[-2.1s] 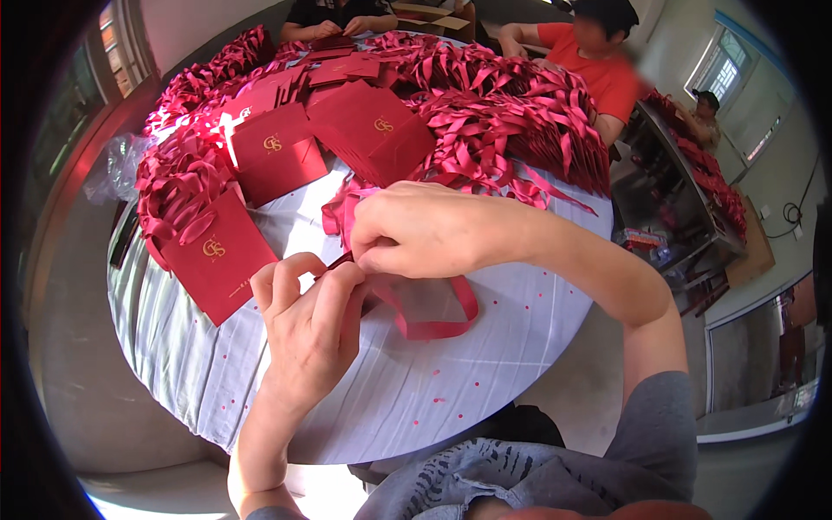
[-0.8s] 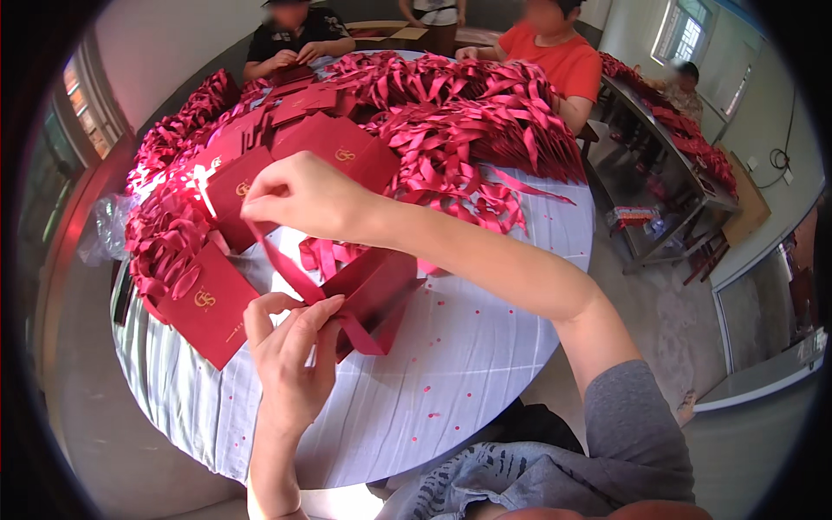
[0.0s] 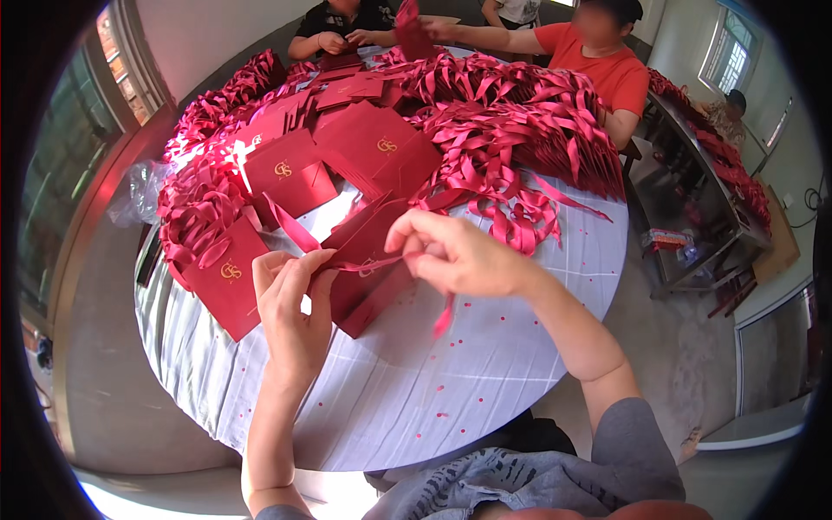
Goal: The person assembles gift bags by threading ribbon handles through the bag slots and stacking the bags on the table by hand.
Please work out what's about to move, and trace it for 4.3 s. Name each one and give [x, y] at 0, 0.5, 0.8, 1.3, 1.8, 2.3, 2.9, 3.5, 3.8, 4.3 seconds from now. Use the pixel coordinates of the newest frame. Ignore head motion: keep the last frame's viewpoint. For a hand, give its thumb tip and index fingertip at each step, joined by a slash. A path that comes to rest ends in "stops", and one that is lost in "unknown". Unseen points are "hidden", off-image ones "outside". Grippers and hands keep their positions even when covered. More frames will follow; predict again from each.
red paper gift bag with gold logo: [364, 270] [375, 266] [373, 265] [391, 256] [403, 258] [410, 252] [411, 253] [414, 258] [416, 259] [427, 260]
pink satin ribbon handle: [377, 264] [419, 222] [436, 212] [405, 257] [415, 261] [417, 254] [415, 261] [413, 262] [415, 263] [428, 268]
left hand: [327, 272]/[328, 253] [337, 250]/[331, 243] [353, 237]/[352, 218] [372, 213]/[383, 198] [392, 220]/[399, 207] [399, 218]/[406, 209] [400, 226]/[403, 210] [403, 231]/[406, 213] [408, 234]/[411, 217] [413, 239]/[425, 218]
right hand: [413, 263]/[399, 251] [484, 186]/[470, 180] [501, 150]/[489, 164] [426, 214]/[415, 220] [432, 220]/[436, 221] [434, 229]/[447, 236] [434, 226]/[448, 236] [435, 232]/[449, 237] [438, 238]/[451, 245] [448, 241]/[461, 247]

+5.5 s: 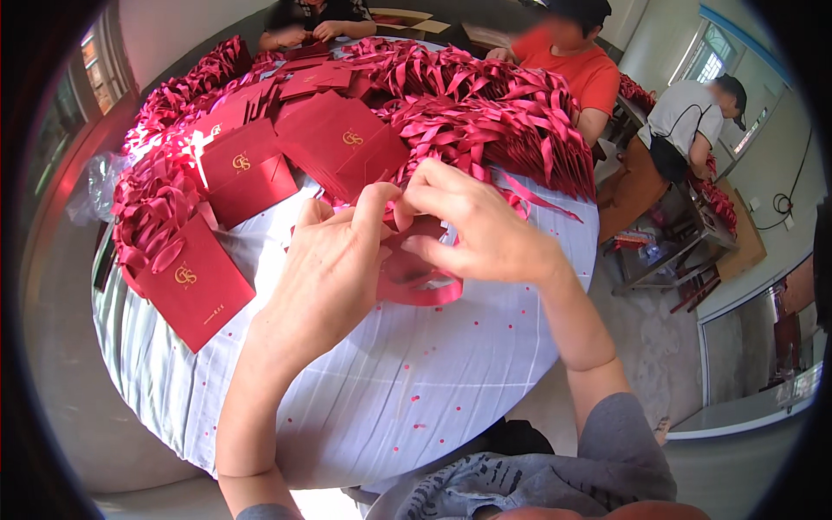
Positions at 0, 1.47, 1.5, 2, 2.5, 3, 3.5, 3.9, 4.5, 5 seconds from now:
red paper gift bag with gold logo: [397, 260] [395, 259] [394, 257] [405, 257] [402, 257] [402, 257] [386, 265] [387, 294] [366, 340] [381, 343]
pink satin ribbon handle: [422, 295] [395, 193] [394, 189] [397, 202] [422, 185] [429, 196] [410, 205] [399, 231] [365, 275] [364, 253]
left hand: [378, 247]/[395, 195] [371, 241]/[377, 220] [371, 242]/[377, 221] [393, 256]/[384, 225] [385, 249]/[386, 230] [387, 254]/[385, 230] [329, 204]/[322, 183] [323, 236]/[339, 257] [310, 269]/[304, 276] [370, 294]/[366, 277]
right hand: [417, 241]/[418, 221] [418, 125]/[385, 142] [408, 155]/[377, 172] [400, 178]/[382, 196] [430, 215]/[396, 190] [400, 216]/[391, 206] [413, 182]/[407, 177] [403, 206]/[403, 198] [373, 256]/[368, 247] [364, 254]/[372, 272]

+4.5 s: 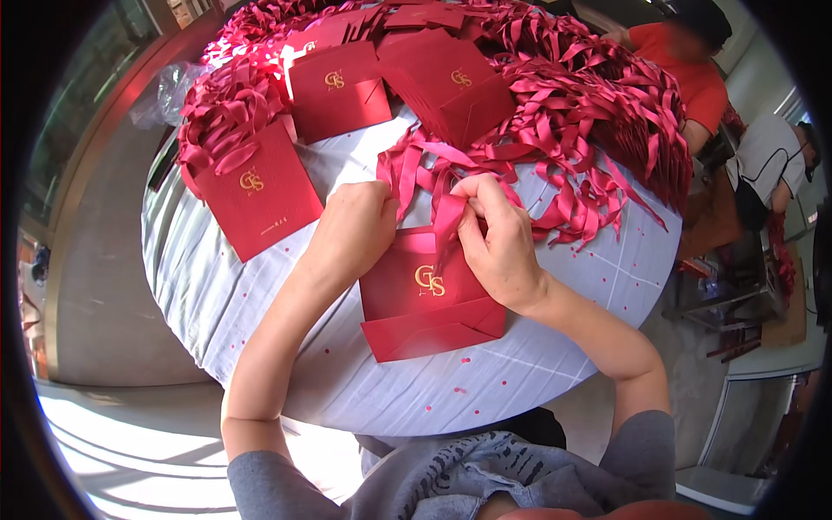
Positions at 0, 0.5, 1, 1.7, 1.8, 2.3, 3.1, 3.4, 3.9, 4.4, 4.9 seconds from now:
red paper gift bag with gold logo: [429, 289] [446, 295] [455, 306] [451, 343] [447, 344] [305, 220] [420, 186] [434, 188] [422, 198] [437, 215] [358, 170]
pink satin ribbon handle: [447, 221] [449, 199] [446, 210] [455, 241] [451, 242] [382, 199] [435, 122] [452, 129] hidden hidden hidden
left hand: [389, 202]/[380, 208] [449, 241]/[449, 223] [459, 252]/[459, 230] [464, 293]/[464, 280] [461, 295]/[461, 282] [300, 145]/[329, 115] [328, 158]/[351, 131] [360, 170]/[383, 138] [353, 184]/[363, 155] [378, 193]/[371, 170] [274, 163]/[273, 151]
right hand: [462, 202]/[460, 192] [450, 199]/[453, 220] [453, 207]/[461, 225] [444, 204]/[460, 217] [442, 205]/[459, 217] [439, 181]/[419, 243] [468, 182]/[490, 181] [466, 187]/[484, 177] [456, 185]/[475, 133] [458, 195]/[465, 187] [524, 136]/[522, 123]

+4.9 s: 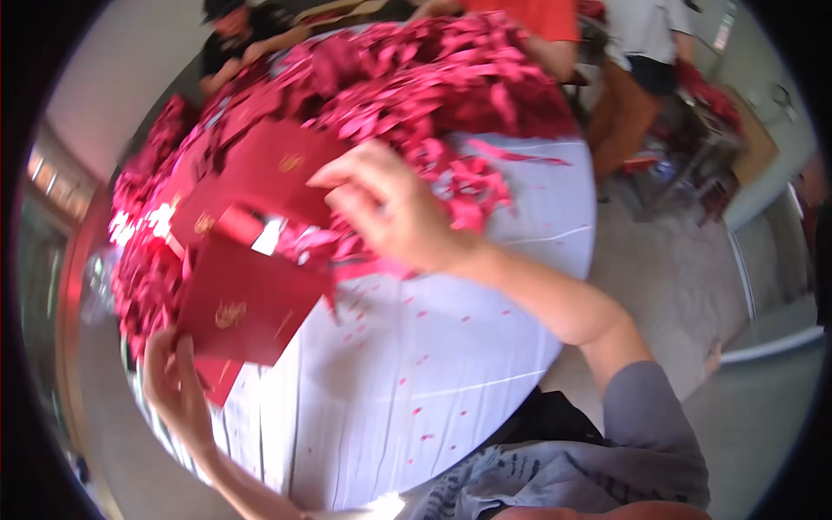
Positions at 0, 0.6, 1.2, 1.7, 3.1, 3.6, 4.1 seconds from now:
red paper gift bag with gold logo: [244, 304] [180, 277] [288, 311] [298, 330] [319, 294] [301, 369] [324, 339]
pink satin ribbon handle: hidden hidden [271, 252] [260, 255] [293, 248] hidden hidden
pink satin ribbon handle: hidden [332, 286] [345, 328] [317, 312] [324, 336] [350, 343] [376, 349]
left hand: [183, 337]/[178, 328] [153, 339]/[145, 331] [247, 331]/[244, 320] [253, 336]/[260, 320] [285, 343]/[281, 319] [277, 359]/[271, 341] [301, 353]/[283, 334]
right hand: [336, 201]/[324, 194] [354, 290]/[337, 289] [317, 294]/[298, 282] [297, 316]/[291, 308] [308, 334]/[310, 328] [300, 340]/[296, 328] [293, 326]/[306, 326]

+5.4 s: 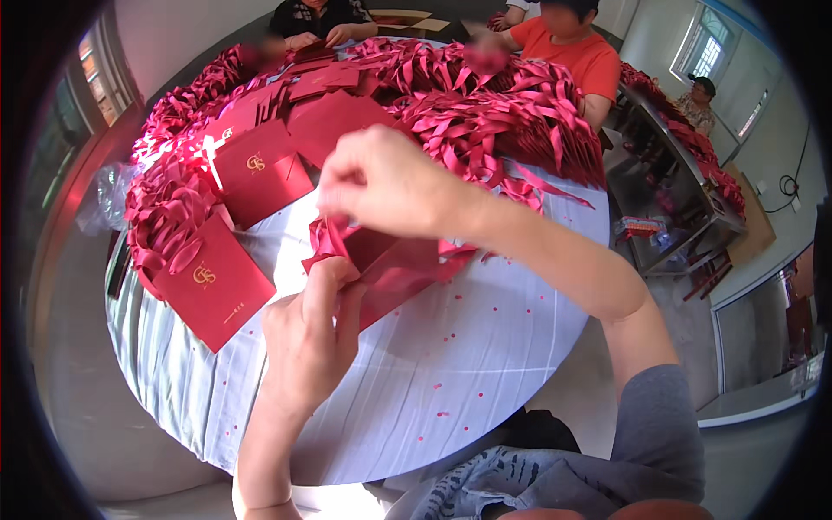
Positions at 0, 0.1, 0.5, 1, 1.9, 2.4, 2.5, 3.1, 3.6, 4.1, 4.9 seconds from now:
red paper gift bag with gold logo: [385, 270] [385, 274] [390, 276] [376, 276] [371, 279] [371, 290] [355, 281] [342, 255] [345, 284] [354, 287] [394, 259]
pink satin ribbon handle: [422, 273] [409, 297] [367, 307] [358, 286] [369, 288] [360, 279] [352, 263] [329, 265] [356, 245] [368, 225] [393, 268]
left hand: [344, 289]/[342, 269] [342, 288]/[343, 268] [346, 296]/[357, 262] [332, 278]/[334, 254] [340, 287]/[347, 262] [332, 291]/[341, 265] [315, 273]/[318, 252] [296, 257]/[291, 243] [289, 267]/[285, 257] [323, 246]/[318, 235] [372, 216]/[377, 203]
right hand: [323, 214]/[332, 207] [312, 207]/[324, 198] [280, 192]/[288, 191] [278, 169]/[291, 153] [323, 248]/[320, 226] [310, 237]/[316, 216] [326, 213]/[333, 199] [367, 270]/[375, 254] [434, 220]/[430, 215] [416, 192]/[412, 183] [404, 226]/[414, 238]

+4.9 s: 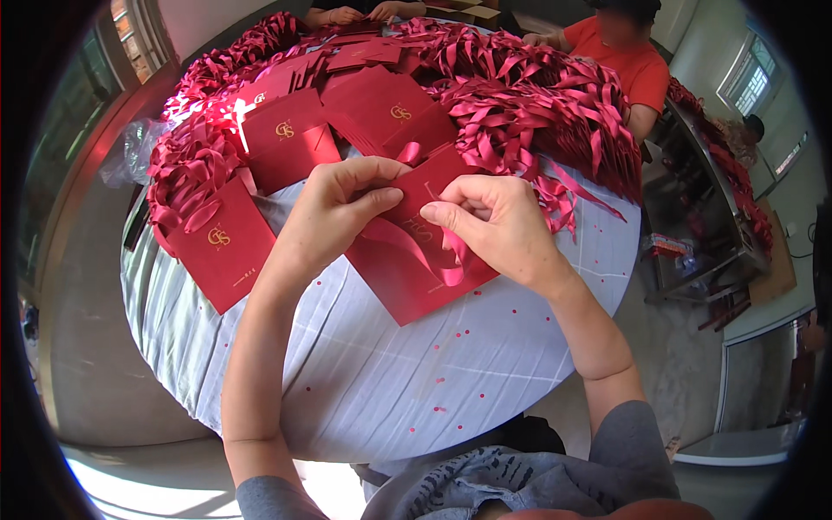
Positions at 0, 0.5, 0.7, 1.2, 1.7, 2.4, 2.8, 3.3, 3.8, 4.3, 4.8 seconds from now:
red paper gift bag with gold logo: [416, 240] [423, 242] [421, 247] [416, 249] [414, 248] [425, 250] [437, 252] [443, 249] [447, 257] [459, 254] [451, 260]
pink satin ribbon handle: [410, 153] [414, 157] [421, 159] [419, 165] [417, 168] hidden hidden hidden hidden [422, 184] [456, 133]
pink satin ribbon handle: [413, 250] [424, 253] [433, 262] [447, 284] [419, 258] [449, 239] [459, 249] [455, 185] [450, 178] [448, 179] [474, 164]
left hand: [398, 193]/[406, 180] [401, 200]/[413, 177] [412, 206]/[418, 180] [409, 216]/[421, 189] [405, 212]/[419, 188] [419, 221]/[428, 183] [433, 228]/[440, 213] [430, 237]/[440, 220] [428, 235]/[438, 222] [460, 256]/[451, 226] [444, 241]/[447, 198]
right hand: [430, 208]/[439, 221] [434, 207]/[449, 224] [438, 212]/[450, 227] [432, 215]/[440, 233] [442, 213]/[448, 206] [456, 192]/[455, 189] [456, 211]/[472, 211] [456, 134]/[448, 140] [475, 109]/[455, 147] [444, 194]/[426, 189] [464, 158]/[456, 151]

